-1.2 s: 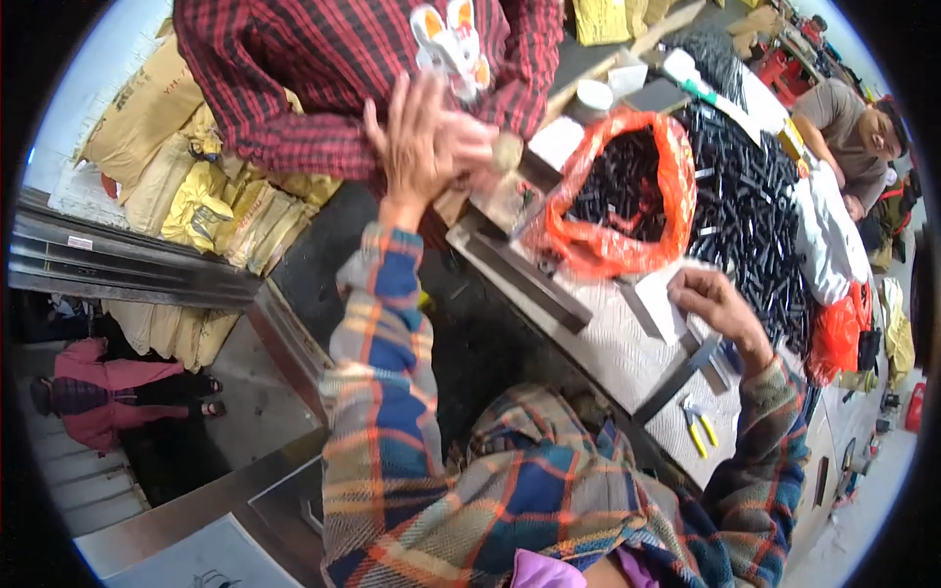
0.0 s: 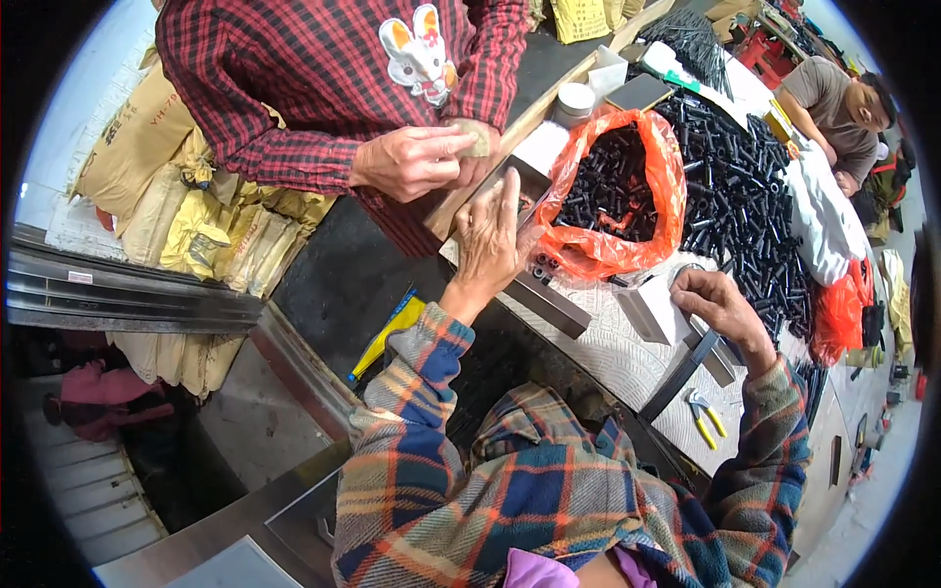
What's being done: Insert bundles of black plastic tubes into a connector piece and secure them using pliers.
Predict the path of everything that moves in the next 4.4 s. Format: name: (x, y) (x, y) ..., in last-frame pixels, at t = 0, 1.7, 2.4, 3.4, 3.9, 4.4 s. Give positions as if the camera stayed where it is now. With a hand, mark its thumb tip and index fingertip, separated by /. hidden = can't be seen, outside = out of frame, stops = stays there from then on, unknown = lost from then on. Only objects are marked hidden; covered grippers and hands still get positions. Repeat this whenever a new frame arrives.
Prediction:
white plastic sheet: (651, 306) (378, 59) (631, 297) (648, 124) (687, 97) (680, 95)
left hand: (546, 230)/(513, 176) (363, 74)/(366, 61) (646, 268)/(653, 274) (649, 128)/(655, 117) (703, 113)/(697, 98) (698, 124)/(708, 121)
right hand: (676, 297)/(674, 303) (700, 328)/(695, 323) (666, 299)/(661, 261) (758, 308)/(748, 308) (779, 349)/(770, 349) (770, 329)/(761, 329)

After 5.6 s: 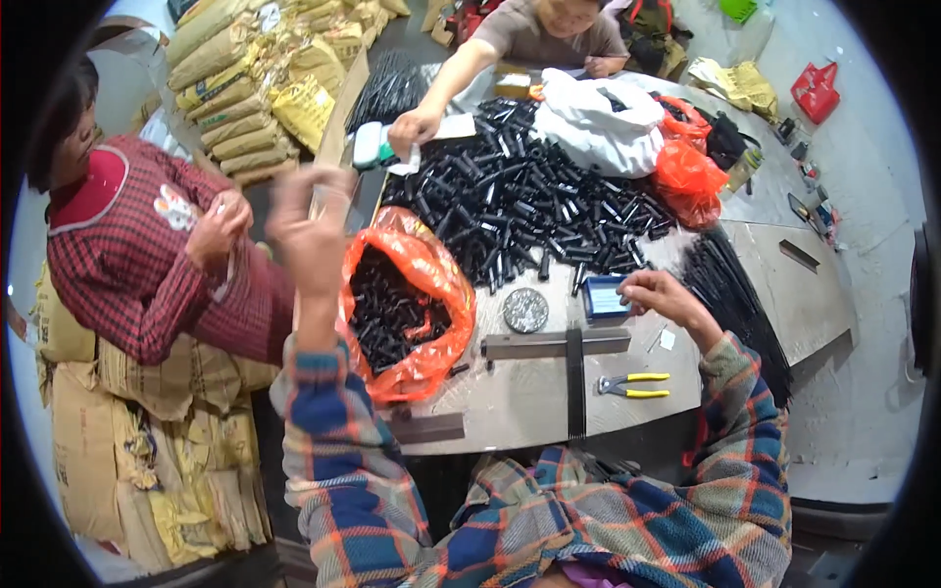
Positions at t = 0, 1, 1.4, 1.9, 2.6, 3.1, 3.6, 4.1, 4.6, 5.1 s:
bundle of thin black ribs: (576, 400) (576, 400) (576, 400) (576, 400) (576, 400) (565, 382) stops
left hand: (311, 206)/(312, 204) (526, 383)/(518, 364) (531, 485)/(521, 424) (563, 457)/(575, 403) (540, 463)/(557, 403) (551, 463)/(575, 406) (548, 462)/(579, 418) (544, 457)/(578, 415) (563, 432)/(588, 411) (562, 430)/(585, 408)
right hand: (622, 291)/(616, 296) (635, 316)/(629, 322) (640, 357)/(633, 363) (644, 395)/(637, 400) (649, 398)/(643, 404) (642, 397)/(637, 402) (640, 403)/(634, 408) (635, 410)/(629, 415) (632, 413)/(626, 418) (628, 418)/(623, 423)

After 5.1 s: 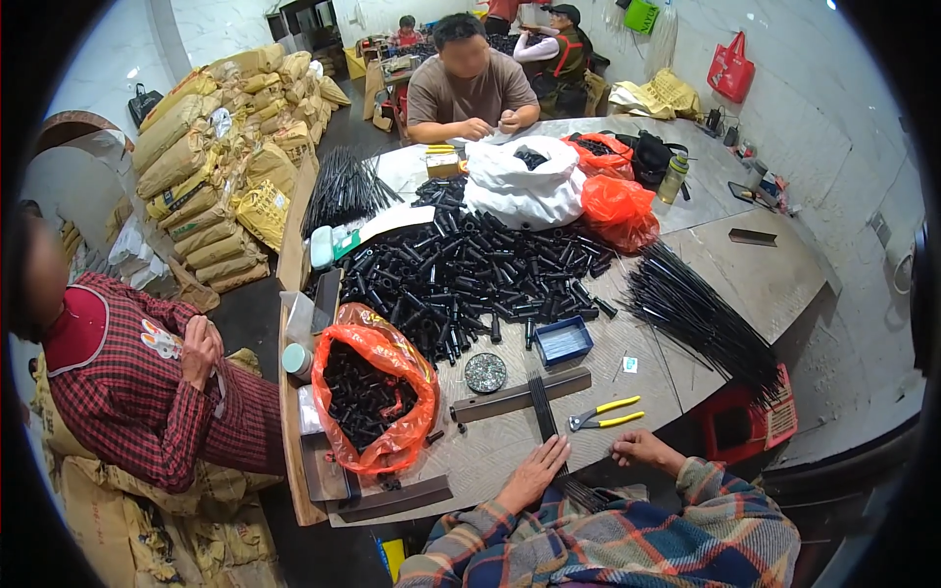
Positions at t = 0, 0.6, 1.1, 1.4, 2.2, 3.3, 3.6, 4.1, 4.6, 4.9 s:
bundle of thin black ribs: (548, 431) (555, 417) (551, 418) (552, 419) (549, 428) (561, 412) (544, 429) stops
right hand: (616, 446)/(613, 451) (627, 439)/(626, 446) (623, 429)/(623, 435) (613, 460)/(608, 456) (593, 504)/(590, 507) (584, 511)/(571, 509) (581, 526)/(568, 524) (571, 522)/(559, 521) (566, 503)/(555, 504) (567, 497)/(557, 499)

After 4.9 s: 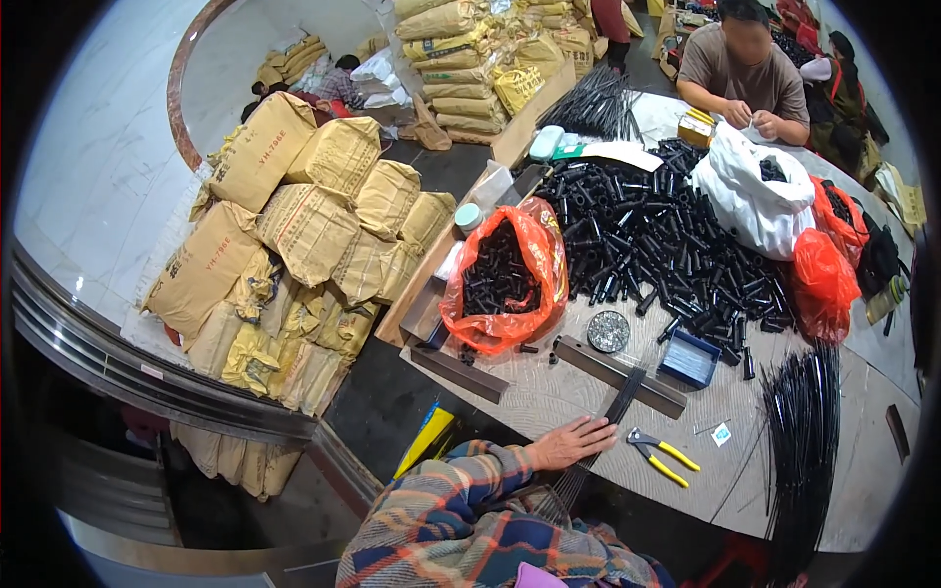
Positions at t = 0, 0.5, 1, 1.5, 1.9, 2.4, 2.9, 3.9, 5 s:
bundle of thin black ribs: (609, 420) (605, 425) (592, 425) (584, 454) (586, 455) (596, 442) (599, 425) (608, 430) (572, 489)
left hand: (587, 451)/(615, 438) (586, 451)/(612, 437) (567, 446)/(594, 432) (581, 449)/(605, 436) (585, 448)/(610, 436) (592, 440)/(616, 427) (594, 454)/(617, 424) (593, 444)/(617, 431) (582, 480)/(602, 464)
right hand: (582, 496)/(575, 490) (581, 486)/(573, 482) (567, 542)/(563, 541) (557, 552)/(555, 542) (571, 537)/(569, 527) (578, 530)/(578, 522) (639, 507)/(638, 500) (711, 353)/(710, 349) (614, 490)/(596, 485)

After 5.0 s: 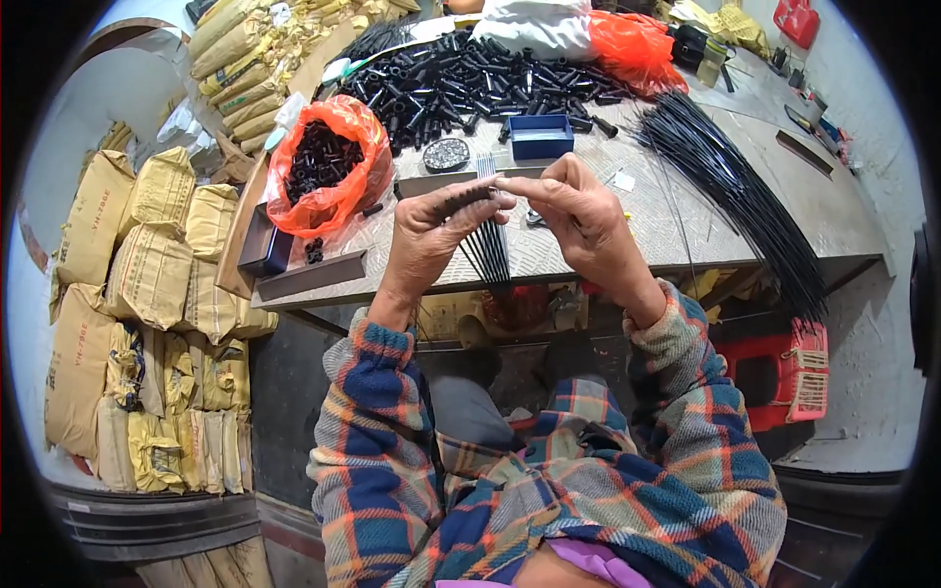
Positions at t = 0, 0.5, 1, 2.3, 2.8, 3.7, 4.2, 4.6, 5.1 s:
bundle of thin black ribs: (488, 243) (489, 245) (495, 239) (664, 420) (482, 323) (536, 367) (536, 421) (515, 397) (509, 400)
thin metal wire: (493, 181) (490, 200) (461, 213) (463, 349) (494, 346) (536, 340) (505, 407) (502, 332) (497, 332)
left hand: (489, 208)/(498, 180) (499, 222)/(508, 200) (514, 245)/(509, 209) (544, 351)/(544, 347) (473, 330)/(463, 317) (517, 383)/(522, 373) (524, 419)/(557, 397) (507, 335)/(522, 330) (504, 332)/(518, 332)
right hand: (541, 208)/(506, 182) (545, 197)/(508, 187) (504, 221)/(479, 192) outside (559, 422)/(547, 412) (534, 419)/(525, 417) (569, 393)/(517, 413) (516, 134)/(509, 128) (477, 113)/(470, 107)

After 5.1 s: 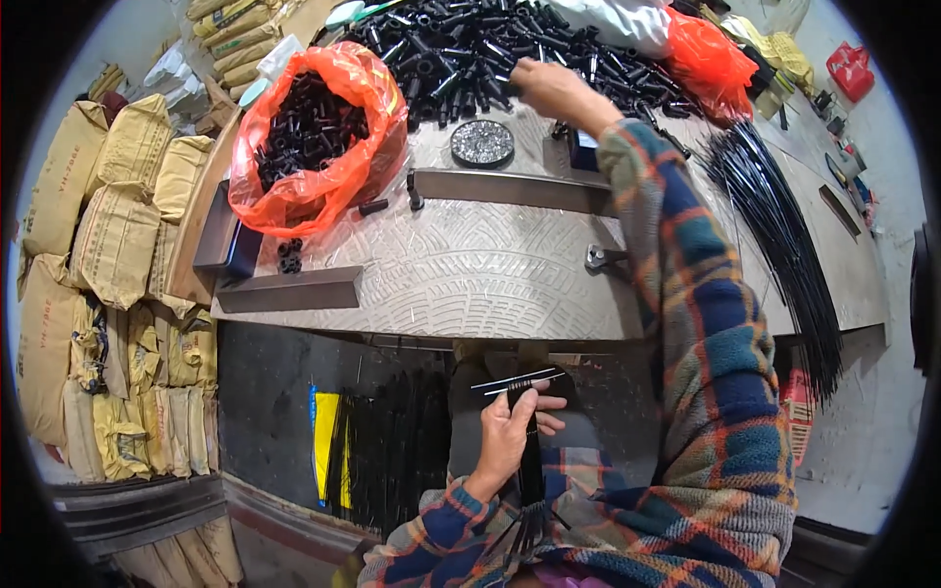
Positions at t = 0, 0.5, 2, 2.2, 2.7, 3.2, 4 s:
bundle of thin black ribs: (529, 467) (528, 497) (573, 549) stops
thin metal wire: (522, 385) (519, 394) (596, 461) (596, 469) (610, 456) (592, 458) (587, 454)
black plastic tube connector: (515, 85) hidden (570, 439) (566, 446) (569, 442) (563, 443) (567, 456)
short black plastic cap connector: (415, 191) (415, 191) (584, 391) (574, 396) (569, 395) (565, 394) (576, 401)
left hand: (533, 389)/(546, 384) (527, 403)/(543, 398) (575, 478)/(564, 448) (575, 487)/(562, 453) (577, 480)/(559, 447) (574, 477)/(555, 447) (568, 468)/(552, 443)
right hand: (527, 92)/(519, 82) (431, 180)/(441, 172) (563, 424)/(565, 420) (558, 430)/(562, 425) (552, 428)/(568, 421) (542, 430)/(573, 421) (557, 428)/(569, 425)

